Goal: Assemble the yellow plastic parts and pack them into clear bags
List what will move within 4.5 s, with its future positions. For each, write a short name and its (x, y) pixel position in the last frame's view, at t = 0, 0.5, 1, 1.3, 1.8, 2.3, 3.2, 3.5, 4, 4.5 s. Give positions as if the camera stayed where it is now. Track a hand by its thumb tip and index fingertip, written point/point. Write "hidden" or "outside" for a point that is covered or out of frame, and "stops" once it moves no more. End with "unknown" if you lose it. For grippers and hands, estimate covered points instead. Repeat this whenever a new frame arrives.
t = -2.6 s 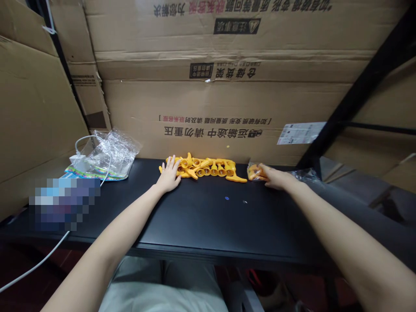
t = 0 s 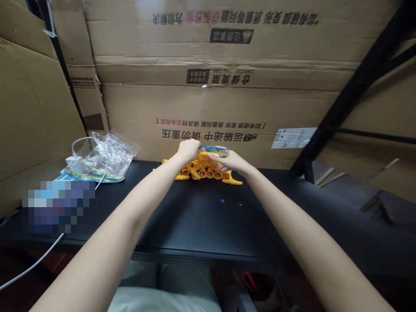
clear plastic bag with colorful header: (211, 154) (201, 155) (206, 135) (199, 116) (168, 160) (165, 172) (170, 175) (168, 178) (168, 178) (171, 170)
bunch of yellow plastic parts: (207, 159) (199, 160) (196, 156) (192, 168) stops
left hand: (194, 149)/(197, 150) (190, 157)/(189, 150) (194, 132)/(198, 126) (180, 125)/(186, 108) (141, 151)/(142, 161) (151, 160)/(150, 166) (155, 158)/(155, 170) (156, 158)/(153, 166) (152, 158)/(147, 166) (141, 153)/(151, 163)
right hand: (210, 157)/(212, 150) (210, 151)/(210, 150) (215, 126)/(213, 129) (216, 117)/(212, 104) (190, 167)/(182, 165) (187, 172)/(183, 175) (188, 161)/(191, 166) (186, 161)/(190, 167) (185, 162)/(188, 167) (191, 159)/(194, 164)

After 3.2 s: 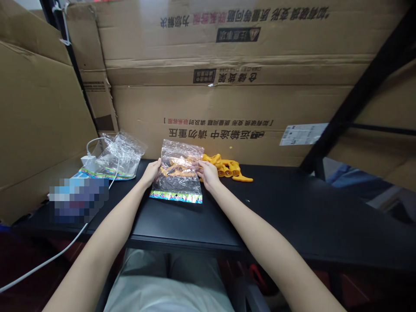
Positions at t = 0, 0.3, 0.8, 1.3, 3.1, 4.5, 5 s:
clear plastic bag with colorful header: (179, 172) (177, 175) (177, 175) (179, 168) (196, 158) (120, 156) (105, 153)
left hand: (164, 156)/(164, 168) (165, 156)/(162, 164) (161, 156)/(156, 164) (151, 152)/(159, 161) (174, 181)/(185, 162) (145, 167)/(139, 157) (131, 171)/(134, 167)
right hand: (196, 159)/(198, 163) (194, 159)/(198, 165) (193, 160)/(196, 165) (199, 157)/(201, 161) (216, 155)/(216, 158) (205, 157)/(207, 157) (201, 158)/(204, 159)

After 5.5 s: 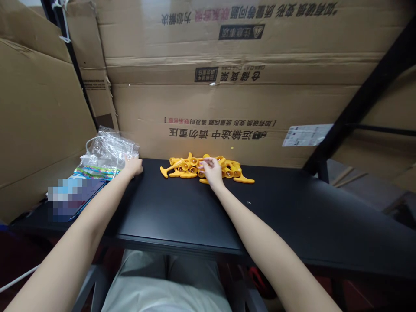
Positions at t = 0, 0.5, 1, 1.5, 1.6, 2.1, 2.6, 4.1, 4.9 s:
left hand: (140, 166)/(142, 164) (168, 174)/(167, 172) (168, 171)/(169, 165) (172, 173)/(172, 165) (172, 174)/(173, 165) (173, 176)/(173, 168) (174, 171)/(172, 154) (165, 170)/(174, 157) (169, 168)/(179, 153)
right hand: (201, 161)/(204, 160) (199, 163)/(199, 162) (184, 171)/(179, 162) (188, 171)/(182, 165) (188, 172)/(182, 166) (189, 173)/(183, 171) (191, 169)/(187, 164) (187, 170)/(184, 168) (185, 174)/(184, 172)

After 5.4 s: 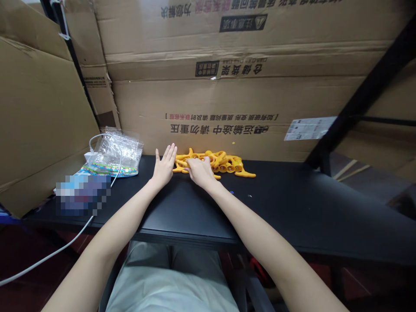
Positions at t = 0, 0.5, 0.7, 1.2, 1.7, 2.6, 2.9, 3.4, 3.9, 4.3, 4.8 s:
yellow T-handle corkscrew: hidden hidden hidden (169, 169) (162, 167) (155, 163) (157, 162) (153, 161) (149, 156) (147, 156) (146, 155)
left hand: (168, 164)/(178, 147) (168, 169)/(174, 161) (168, 169)/(173, 165) (169, 170)/(170, 170) (159, 168)/(161, 167) (157, 169)/(158, 171) (155, 168)/(157, 168) (153, 168)/(152, 167) (155, 163)/(150, 160) (152, 161)/(148, 160) (150, 161)/(146, 161)

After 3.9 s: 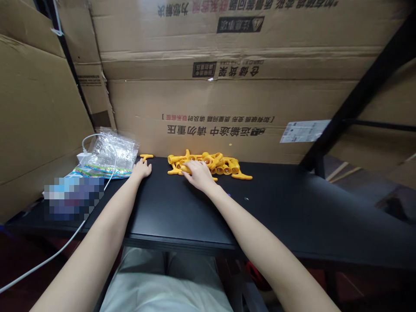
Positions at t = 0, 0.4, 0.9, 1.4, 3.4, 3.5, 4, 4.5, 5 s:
yellow T-shaped part with socket: (241, 175) (241, 175) (241, 175) (241, 175) (241, 175) (241, 175) (244, 156) (202, 153) (195, 166)
left hand: (151, 164)/(146, 161) (148, 162)/(144, 161) (146, 163)/(142, 163) (147, 163)/(145, 163) (154, 164)/(159, 162) (154, 164)/(159, 161) (157, 164)/(162, 160) (178, 168)/(179, 159) (179, 172)/(181, 161)

